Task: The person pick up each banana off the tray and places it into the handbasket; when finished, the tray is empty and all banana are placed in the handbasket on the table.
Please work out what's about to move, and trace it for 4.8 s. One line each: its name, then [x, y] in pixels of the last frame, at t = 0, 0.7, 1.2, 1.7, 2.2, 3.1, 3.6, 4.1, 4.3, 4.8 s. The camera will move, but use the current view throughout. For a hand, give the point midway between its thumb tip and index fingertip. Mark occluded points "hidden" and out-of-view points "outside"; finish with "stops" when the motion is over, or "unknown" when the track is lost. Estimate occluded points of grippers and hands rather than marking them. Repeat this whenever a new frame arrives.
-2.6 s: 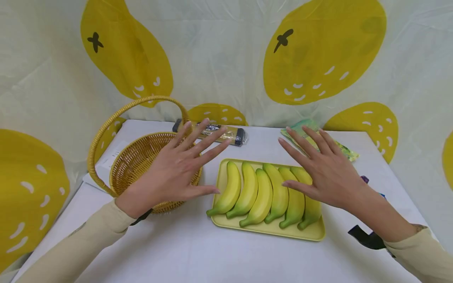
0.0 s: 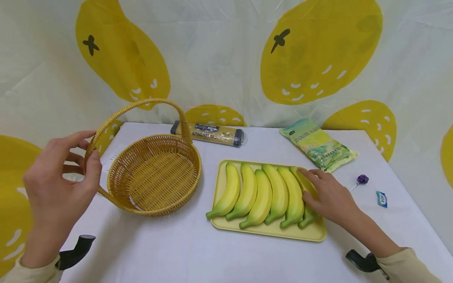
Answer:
yellow banana with green tips: [310, 193] [309, 191] [310, 189] [310, 180] [292, 167] [248, 157] [216, 155] [186, 155] [182, 156] [177, 158]
right hand: [307, 181] [308, 180] [306, 180] [306, 172] [285, 159] [238, 148] [204, 148] [174, 150] [168, 152] [166, 154]

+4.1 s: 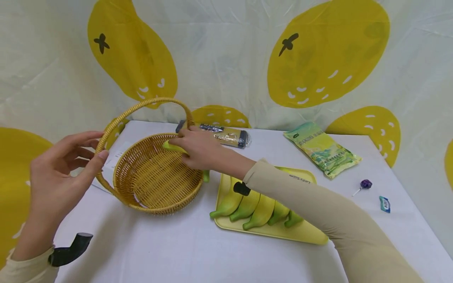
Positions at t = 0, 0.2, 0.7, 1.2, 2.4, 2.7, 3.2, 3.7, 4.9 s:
yellow banana with green tips: [193, 153] [188, 155] stops
yellow banana with green tips: [296, 215] [296, 215] [296, 215] [296, 215] [296, 215] [296, 215] [296, 215] [298, 196] [305, 191]
right hand: [180, 149] [174, 150] [171, 152] [174, 155] [220, 149] [248, 156] [283, 171] [293, 181] [300, 184]

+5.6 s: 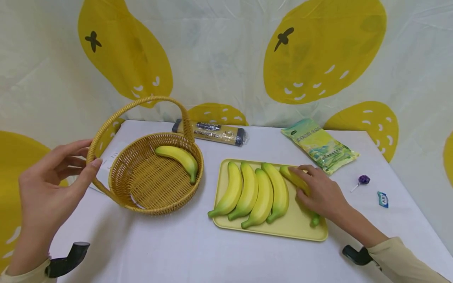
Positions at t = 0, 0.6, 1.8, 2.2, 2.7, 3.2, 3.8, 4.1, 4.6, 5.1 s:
yellow banana with green tips: [304, 188] [303, 179] [269, 161] [255, 159] [233, 154] [210, 150] [185, 151] [175, 157] [172, 160] [172, 169]
right hand: [299, 180] [296, 172] [259, 154] [245, 152] [221, 148] [198, 146] [173, 145] [162, 152] [159, 157] [159, 161]

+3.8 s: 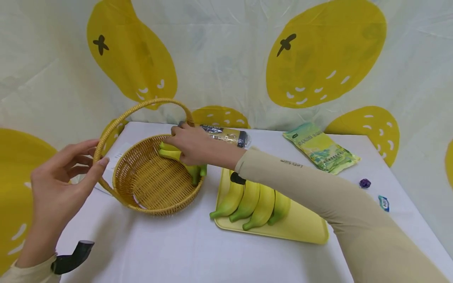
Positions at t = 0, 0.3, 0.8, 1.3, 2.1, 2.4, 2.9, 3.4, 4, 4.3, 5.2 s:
yellow banana with green tips: [189, 153] [178, 158] [175, 161] [176, 170] stops
yellow banana with green tips: [282, 203] [282, 203] [282, 203] [282, 203] [282, 203] [282, 203] [282, 203] [282, 203] [282, 203] [286, 192] [289, 194]
right hand: [177, 146] [165, 153] [162, 158] [162, 162] [172, 157] [189, 157] [218, 161] [247, 166] [270, 176] [275, 179] [281, 186]

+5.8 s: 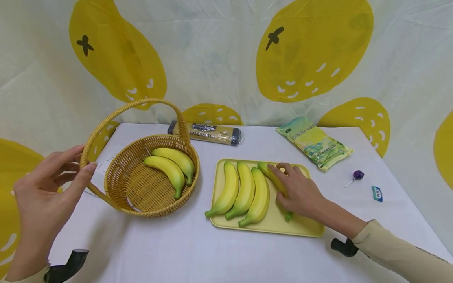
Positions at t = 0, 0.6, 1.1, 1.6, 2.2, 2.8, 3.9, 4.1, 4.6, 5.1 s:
yellow banana with green tips: [282, 186] [283, 184] [286, 180] [284, 174] [275, 167] [257, 158] [217, 152] [208, 152] [186, 155] [170, 165]
right hand: [279, 179] [278, 177] [281, 173] [279, 168] [269, 159] [249, 150] [206, 145] [197, 146] [174, 151] [159, 160]

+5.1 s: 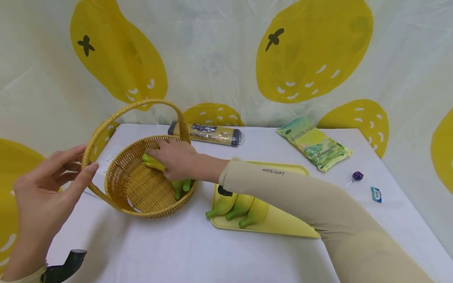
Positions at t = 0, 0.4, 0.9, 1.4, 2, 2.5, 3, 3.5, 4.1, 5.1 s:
yellow banana with green tips: [171, 165] [166, 168] [158, 172] [155, 177] stops
yellow banana with green tips: [258, 211] [258, 211] [258, 211] [258, 211] [258, 211] [258, 211] [258, 211] [258, 211] [260, 195] [271, 196]
right hand: [159, 160] [154, 164] [147, 170] [146, 173] [147, 170] [169, 165] [212, 161] [245, 173] [255, 183] [266, 183]

